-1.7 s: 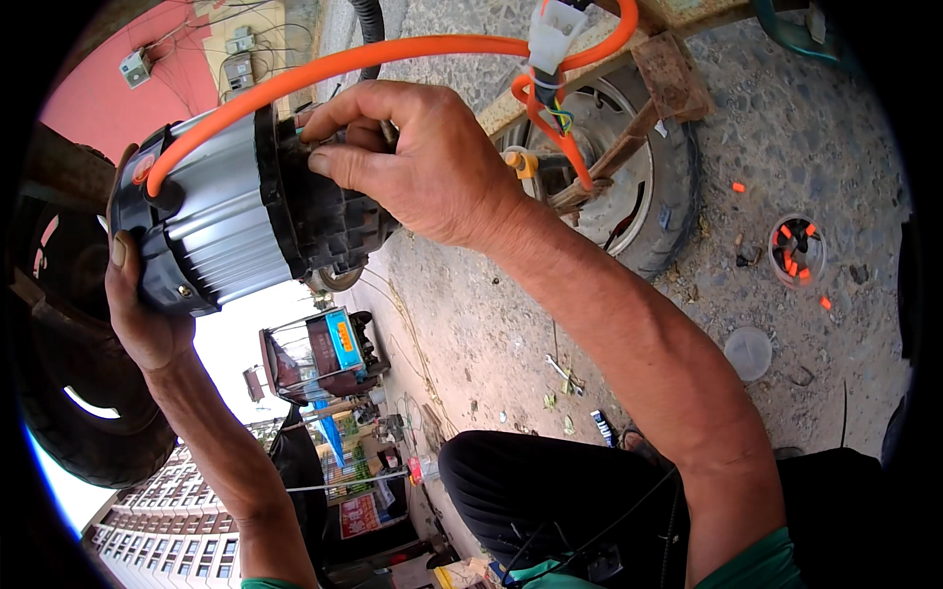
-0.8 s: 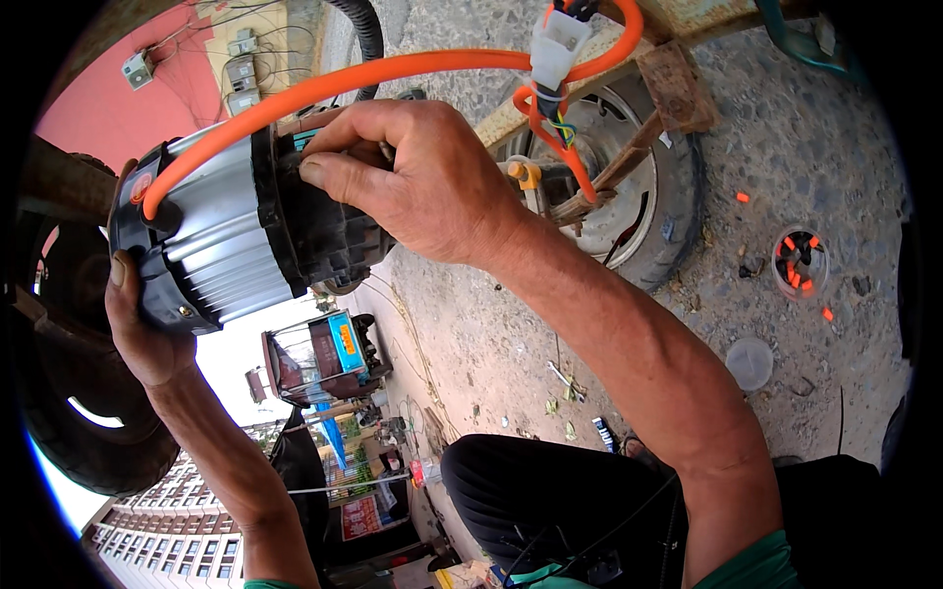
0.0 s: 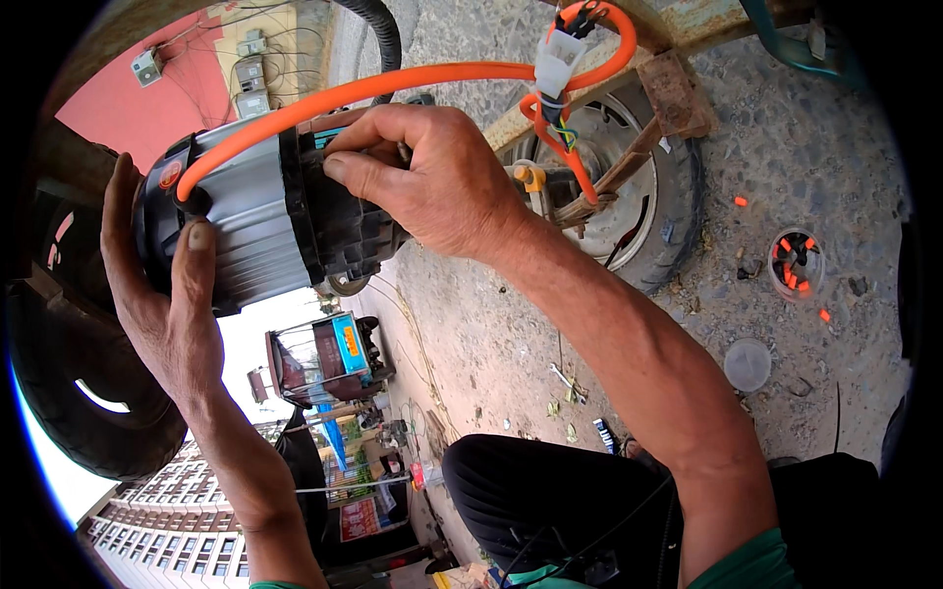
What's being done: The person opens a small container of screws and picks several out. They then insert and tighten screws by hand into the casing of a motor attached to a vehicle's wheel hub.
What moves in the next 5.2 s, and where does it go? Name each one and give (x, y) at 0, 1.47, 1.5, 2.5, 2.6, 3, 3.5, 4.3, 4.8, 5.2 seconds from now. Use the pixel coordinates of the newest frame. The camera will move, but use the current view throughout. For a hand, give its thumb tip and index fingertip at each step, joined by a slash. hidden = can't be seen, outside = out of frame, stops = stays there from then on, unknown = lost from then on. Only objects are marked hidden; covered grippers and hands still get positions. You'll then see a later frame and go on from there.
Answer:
silver and black electric motor with orange cable: (236, 215) (242, 197) (241, 199) (237, 216) stops
left hand: (201, 220)/(140, 163) (283, 208)/(207, 119) (281, 209)/(205, 120) (121, 199)/(171, 129) (121, 197)/(172, 129) (122, 195)/(171, 131) (129, 216)/(173, 136) (125, 216)/(168, 139) (129, 224)/(169, 137) (129, 223)/(171, 136)
right hand: (340, 176)/(342, 161) (329, 175)/(339, 166) (326, 178)/(338, 169) (348, 183)/(352, 169) (346, 182)/(351, 168) (344, 181)/(349, 164) (338, 168)/(345, 156) (338, 177)/(344, 171) (340, 183)/(367, 179) (330, 179)/(336, 158)

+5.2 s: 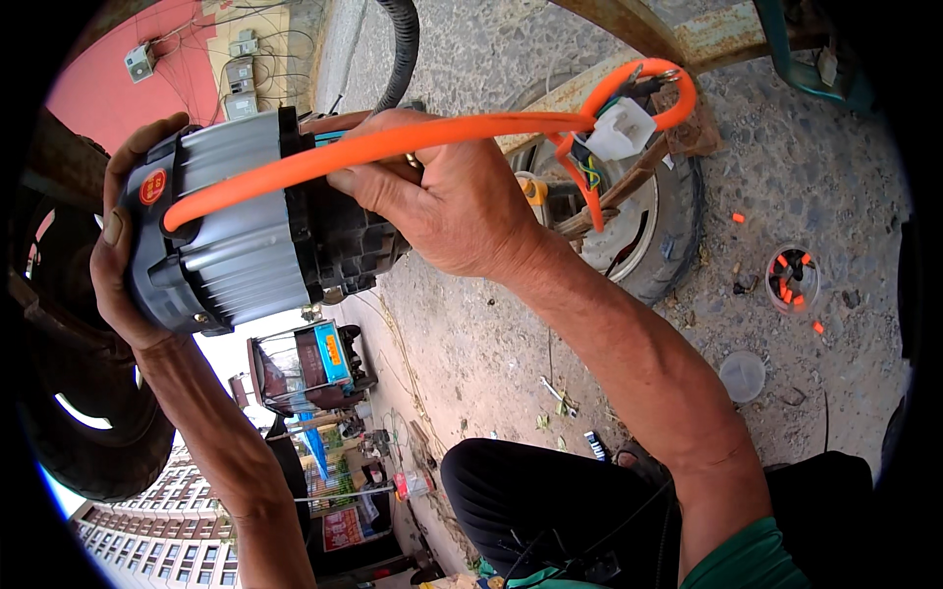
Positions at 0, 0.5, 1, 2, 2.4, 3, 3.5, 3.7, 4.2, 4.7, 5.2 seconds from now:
brass-colored hex bolt: hidden hidden hidden hidden hidden (519, 290) (496, 331) (448, 341) (360, 256) (347, 246) (343, 248)
small bunch of spare bolts: (413, 159) (414, 166) (412, 169) (412, 159) (458, 221) (526, 317) (524, 341) (503, 371) hidden hidden hidden
left hand: (111, 222)/(161, 126) (112, 220)/(160, 129) (110, 222)/(159, 129) (104, 216)/(158, 124) (107, 212)/(159, 119) (437, 384)/(408, 348) (500, 342)/(487, 328) (444, 356)/(443, 334) (415, 358)/(398, 312) (444, 365)/(430, 324) (460, 371)/(448, 330)
right hand: (336, 183)/(341, 160) (345, 193)/(347, 162) (341, 188)/(344, 159) (343, 189)/(349, 159) (419, 157)/(419, 160) (541, 202)/(458, 254) (510, 282)/(481, 297) (468, 323)/(461, 342) (390, 257)/(385, 270) (366, 229)/(361, 258) (358, 234)/(356, 273)

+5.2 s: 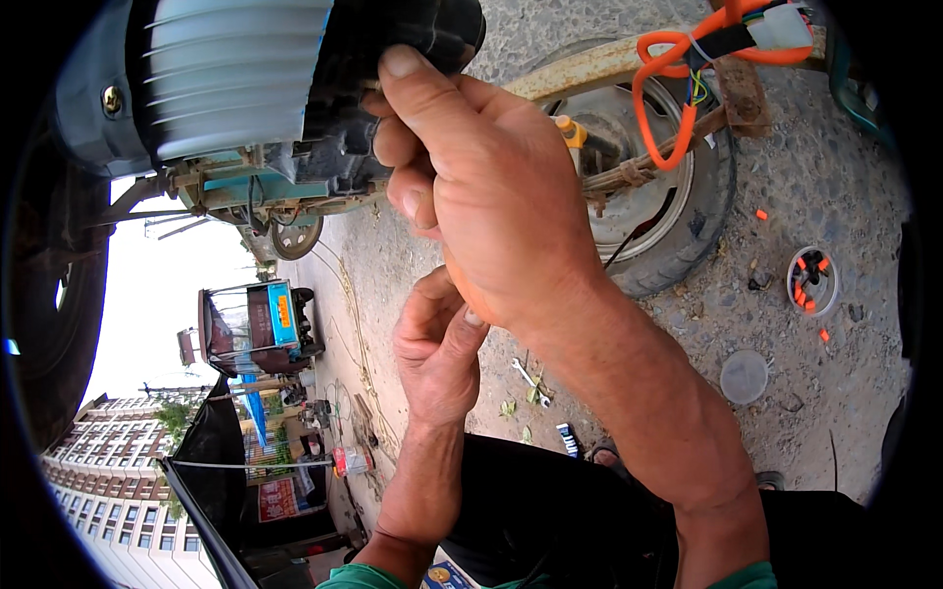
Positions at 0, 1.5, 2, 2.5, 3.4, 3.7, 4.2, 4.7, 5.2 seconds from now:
silver and black electric motor with orange cable: (206, 77) (219, 57) (210, 60) (208, 61) stops
brass-colored hex bolt: (371, 85) (374, 90) (363, 99) (363, 95) (365, 97) (364, 95) (361, 99) (355, 102) (357, 94)
right hand: (406, 63)/(374, 135) (403, 74)/(382, 109) (393, 83)/(373, 119) (386, 78)/(365, 143) (395, 71)/(367, 135) (390, 78)/(366, 144) (386, 102)/(368, 118) (385, 90)/(363, 139) (384, 76)/(365, 136)

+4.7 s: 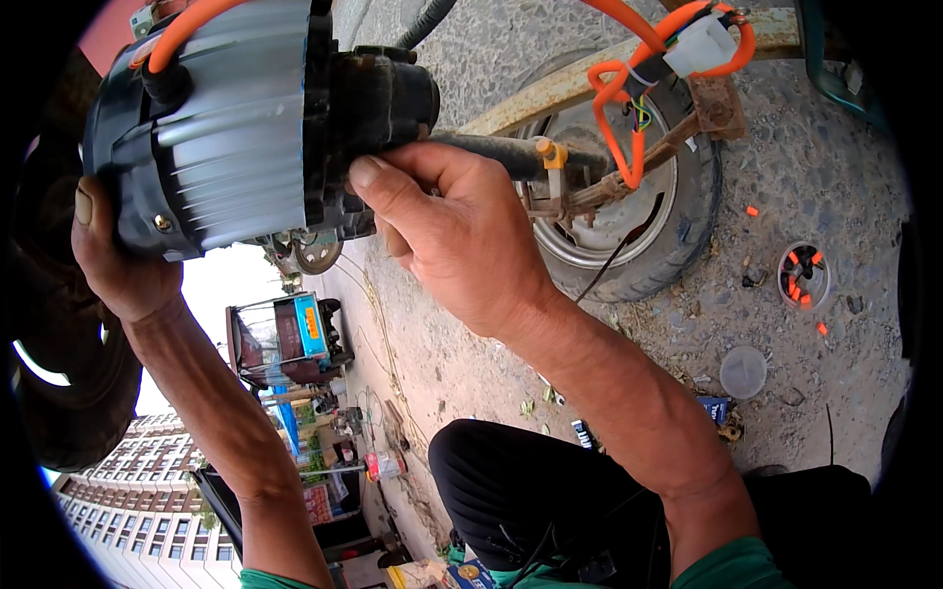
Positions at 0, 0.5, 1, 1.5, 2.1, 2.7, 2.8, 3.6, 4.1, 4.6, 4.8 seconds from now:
silver and black electric motor with orange cable: (214, 133) (213, 132) (212, 133) (230, 138) (252, 146) (243, 197) (243, 200) (250, 189) (250, 183) (244, 193) (250, 191)
brass-colored hex bolt: (346, 178) (346, 173) (350, 177) (346, 176) (358, 181) (362, 168) (365, 168) (370, 167) hidden hidden hidden
left hand: (78, 202)/(125, 136) (76, 205)/(124, 137) (73, 209)/(121, 139) (82, 200)/(127, 139) (115, 191)/(132, 137) (107, 204)/(170, 110) (112, 204)/(177, 111) (111, 188)/(164, 130) (121, 186)/(164, 123) (117, 188)/(177, 122) (114, 192)/(168, 132)
right hand: (367, 169)/(358, 204) (363, 160)/(358, 204) (371, 162)/(361, 209) (364, 160)/(372, 218) (374, 164)/(371, 183) (373, 149)/(372, 182) (374, 142)/(370, 179) (386, 150)/(375, 200) (378, 148)/(375, 169) (379, 138)/(373, 188) (382, 147)/(372, 178)

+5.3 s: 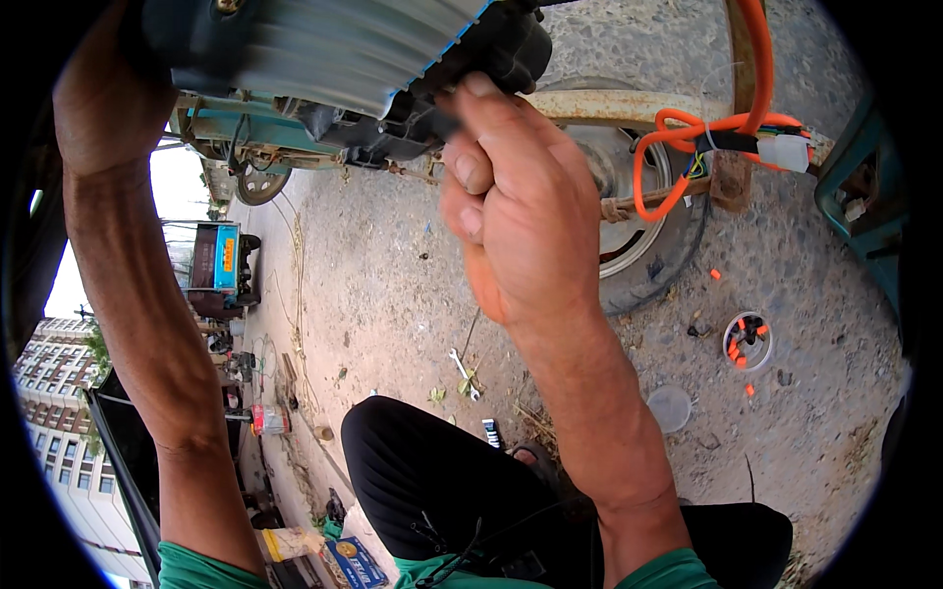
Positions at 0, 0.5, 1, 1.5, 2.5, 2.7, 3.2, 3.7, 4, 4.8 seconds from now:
silver and black electric motor with orange cable: (324, 44) (291, 31) (294, 25) (300, 28) stops
right hand: (484, 72)/(451, 108) (478, 71)/(443, 101) (476, 78)/(455, 109) (472, 74)/(447, 102) (497, 88)/(450, 121) (477, 80)/(437, 104) (478, 77)/(444, 104) (479, 76)/(433, 111) (460, 83)/(428, 115) (465, 77)/(431, 103)

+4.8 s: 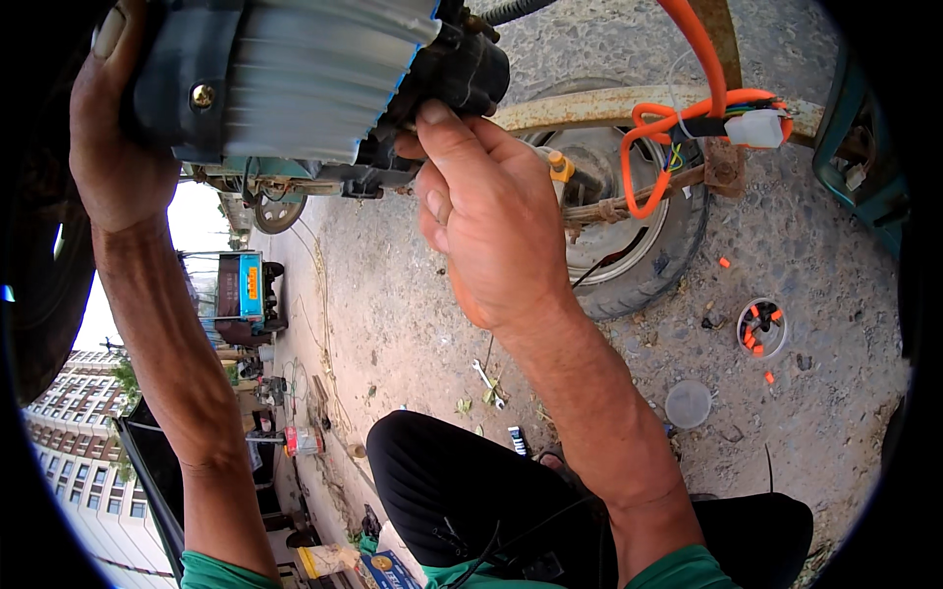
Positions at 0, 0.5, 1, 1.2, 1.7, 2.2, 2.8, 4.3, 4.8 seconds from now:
silver and black electric motor with orange cable: (287, 78) (286, 76) (277, 79) (279, 76) (290, 68) (282, 69) (264, 40) (269, 38) (275, 33)
left hand: (94, 76)/(149, 36) (101, 64)/(156, 31) (128, 82)/(153, 29) (132, 85)/(147, 32) (121, 58)/(175, 1) (134, 68)/(170, 14) (130, 23)/outside (123, 23)/outside (120, 20)/outside

